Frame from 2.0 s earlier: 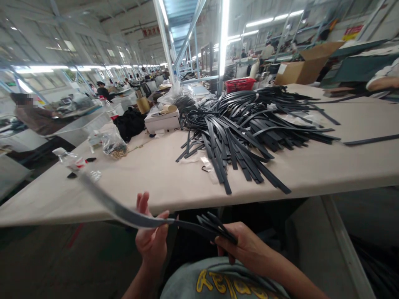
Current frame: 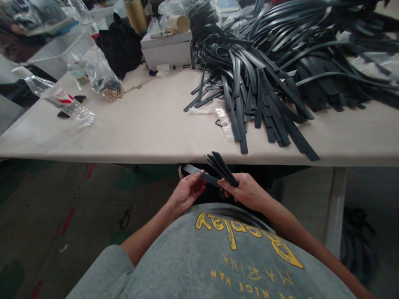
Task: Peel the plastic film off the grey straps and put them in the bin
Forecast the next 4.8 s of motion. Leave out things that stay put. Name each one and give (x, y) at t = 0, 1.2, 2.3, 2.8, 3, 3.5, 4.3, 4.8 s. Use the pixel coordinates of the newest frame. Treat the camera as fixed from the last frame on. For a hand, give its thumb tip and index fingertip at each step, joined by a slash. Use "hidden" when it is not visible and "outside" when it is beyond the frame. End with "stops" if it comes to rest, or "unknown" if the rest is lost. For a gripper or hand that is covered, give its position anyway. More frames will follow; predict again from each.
bundle of dark grey straps: (224, 170) (275, 174) (371, 168) hidden hidden outside outside (382, 192)
grey strap in plastic film: (196, 172) (187, 197) (250, 204) (333, 235) outside (333, 230) (373, 254) hidden
left hand: (201, 174)/(202, 174) (139, 184)/(143, 176) (282, 193)/(277, 191) (272, 198)/(272, 192) (261, 193)/(259, 184) (250, 186)/(244, 175) (254, 193)/(249, 182) (262, 188)/(261, 177)
right hand: (215, 180)/(220, 192) (244, 197)/(240, 200) (327, 169)/(306, 168) outside unknown

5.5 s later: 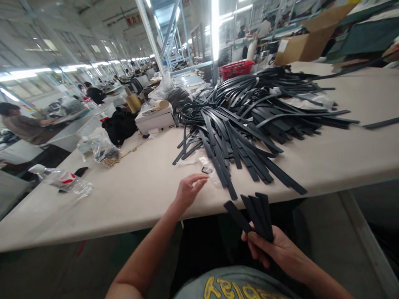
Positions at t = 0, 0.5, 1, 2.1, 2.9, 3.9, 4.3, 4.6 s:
bundle of dark grey straps: (262, 219) (270, 217) (240, 192) (224, 190) (230, 192) (258, 194) (247, 217) (232, 230)
dark grey strap: (239, 218) (246, 211) (222, 188) (205, 197) (211, 197) (233, 194) (219, 216) (210, 219)
clear plastic film sleeve: (190, 162) (194, 160) (204, 194) (223, 236) (230, 246) outside (133, 210) (138, 225)
left hand: (205, 179)/(208, 177) (191, 164)/(192, 166) (202, 213)/(201, 217) (231, 241)/(229, 236) (236, 244)/(234, 240) outside (172, 200)/(172, 204) (185, 204)/(184, 211)
right hand: (246, 233)/(243, 243) (254, 228)/(247, 237) (228, 205)/(219, 208) (217, 207)/(217, 210) (224, 209)/(221, 211) (243, 207)/(238, 215) (234, 228)/(232, 236) (231, 233)/(228, 236)

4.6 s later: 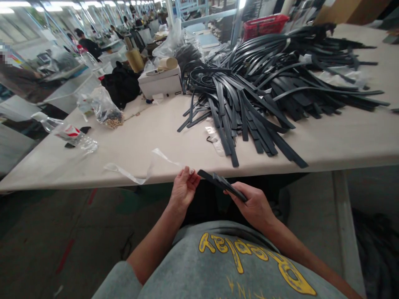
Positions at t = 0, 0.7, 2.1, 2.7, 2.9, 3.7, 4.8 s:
bundle of dark grey straps: (231, 189) (226, 185) (214, 182) (223, 188) (215, 184) (223, 192) (219, 188)
dark grey strap: (211, 179) (207, 177) (179, 170) (177, 184) (179, 179) (178, 176) (178, 168)
clear plastic film sleeve: (147, 173) (150, 174) (177, 169) (164, 182) (162, 170) (162, 168) (170, 162)
left hand: (189, 165)/(187, 170) (192, 169)/(192, 171) (200, 178)/(200, 176) (196, 188)/(199, 186) (192, 184)/(195, 181) (191, 181)/(195, 182) (205, 187)/(208, 187)
right hand: (229, 191)/(226, 194) (226, 190)/(223, 191) (217, 191)/(221, 201) (214, 193)/(225, 204) (209, 193)/(217, 203) (216, 201)/(226, 212) (212, 196)/(220, 206)

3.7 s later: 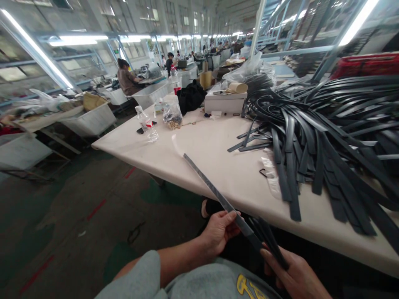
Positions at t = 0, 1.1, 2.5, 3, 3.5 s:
bundle of dark grey straps: (271, 243) (268, 236) hidden outside outside
dark grey strap: (220, 197) (224, 189) (218, 230) outside outside
clear plastic film sleeve: (207, 182) (218, 180) (218, 230) outside outside
left hand: (235, 210)/(237, 213) (253, 226)/(254, 227) (192, 158)/(196, 157) (318, 246)/(325, 261) outside
right hand: (260, 250)/(268, 272) (258, 241)/(262, 258) unknown

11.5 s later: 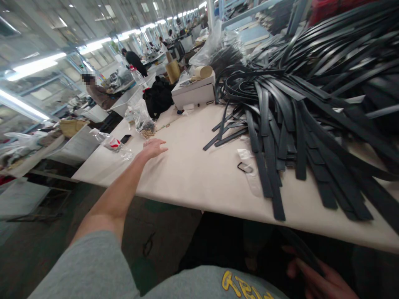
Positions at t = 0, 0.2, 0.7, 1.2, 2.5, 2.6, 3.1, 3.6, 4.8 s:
bundle of dark grey straps: (304, 252) (304, 254) (305, 254) (307, 255) (289, 206) (289, 208) (273, 212) (224, 234) (238, 231)
dark grey strap: (214, 140) (214, 140) (219, 138) (202, 136) (201, 140) stops
clear plastic film sleeve: (251, 173) (251, 173) (251, 173) (251, 173) (250, 204) (250, 206) (202, 203) (86, 243) (195, 213)
dark grey strap: hidden hidden hidden hidden hidden hidden hidden (248, 221) (213, 236)
left hand: (168, 149)/(166, 144) (190, 142)/(189, 139) (212, 146)/(209, 144) (187, 145)/(187, 143) (243, 204)/(249, 200) (252, 227)/(255, 225) (195, 232)/(197, 238) (124, 219)/(128, 224) (191, 217)/(193, 221)
right hand: (295, 255)/(283, 250) (297, 256)/(282, 252) (298, 256)/(281, 250) (301, 262)/(286, 261) (263, 225)/(266, 229) (265, 226)/(268, 230) (263, 231)/(248, 228) (234, 245)/(237, 254) (225, 243)/(233, 252)

